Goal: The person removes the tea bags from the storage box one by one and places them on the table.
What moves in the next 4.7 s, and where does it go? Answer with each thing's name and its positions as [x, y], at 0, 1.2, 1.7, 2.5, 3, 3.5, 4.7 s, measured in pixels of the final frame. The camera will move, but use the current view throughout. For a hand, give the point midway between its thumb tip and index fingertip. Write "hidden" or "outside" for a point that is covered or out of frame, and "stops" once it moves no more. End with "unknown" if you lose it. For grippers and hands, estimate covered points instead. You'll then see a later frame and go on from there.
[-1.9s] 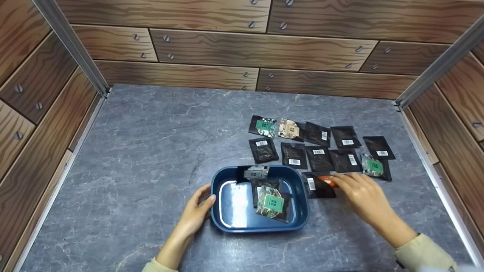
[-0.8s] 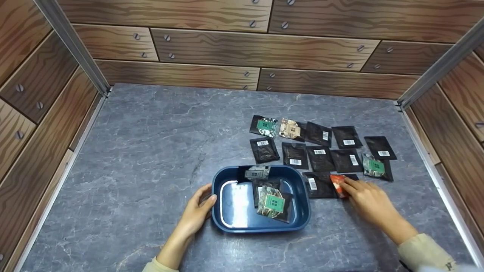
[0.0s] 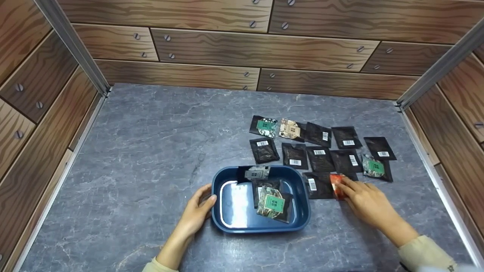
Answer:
green and black tea bag: [275, 203] [275, 203] [275, 203] [271, 214] [273, 211] [274, 208] [307, 188]
right hand: [344, 192] [299, 189] [279, 202] [264, 207] [266, 204] [272, 198] [319, 191]

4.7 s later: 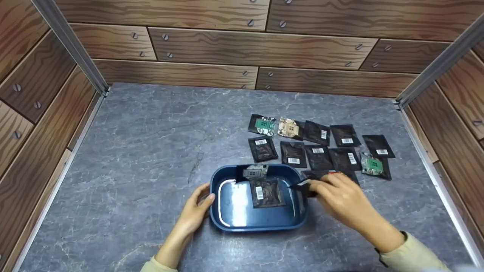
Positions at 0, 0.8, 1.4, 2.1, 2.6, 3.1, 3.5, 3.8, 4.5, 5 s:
green and black tea bag: [304, 186] [354, 180] [370, 180] [373, 185] stops
right hand: [317, 189] [363, 182] [382, 181] [379, 194] [375, 197] [371, 195] [355, 189] [337, 185] [295, 196] [277, 201]

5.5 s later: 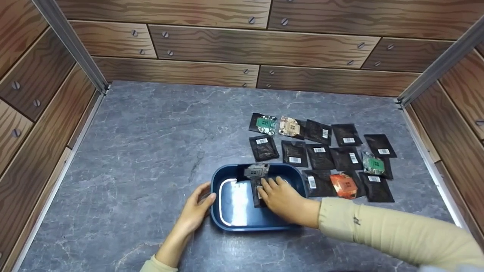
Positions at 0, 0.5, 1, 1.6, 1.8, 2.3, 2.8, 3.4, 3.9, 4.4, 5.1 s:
black tea bag with barcode: [260, 193] [258, 193] [256, 198] [261, 201] [270, 200] [293, 192] [343, 177] [387, 175] [402, 176] [397, 180] [397, 182]
right hand: [271, 196] [268, 196] [266, 197] [273, 199] [281, 199] [308, 191] [355, 181] [395, 178] [410, 183] [406, 187] [398, 188]

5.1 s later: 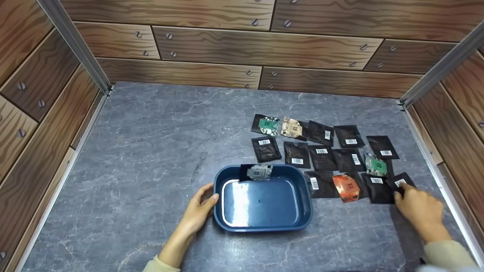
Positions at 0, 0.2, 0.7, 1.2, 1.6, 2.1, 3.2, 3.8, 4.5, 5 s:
gray and black tea bag: [256, 172] [256, 172] [256, 172] [256, 172] [256, 172] [256, 172] [250, 179] [244, 179] [249, 189] [294, 177]
right hand: [400, 190] [400, 189] [383, 181] [356, 175] [327, 175] [292, 182] [261, 168] [257, 171] [267, 187] [311, 179]

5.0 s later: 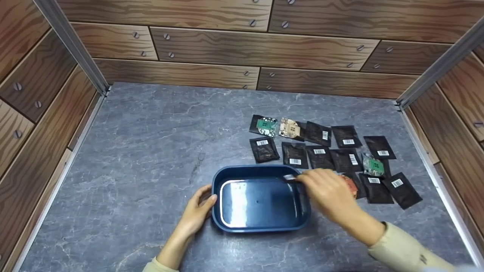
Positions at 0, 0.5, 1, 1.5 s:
gray and black tea bag: [292, 178] [342, 160] [370, 157] [390, 159]
right hand: [309, 180] [355, 165] [380, 160] [397, 163]

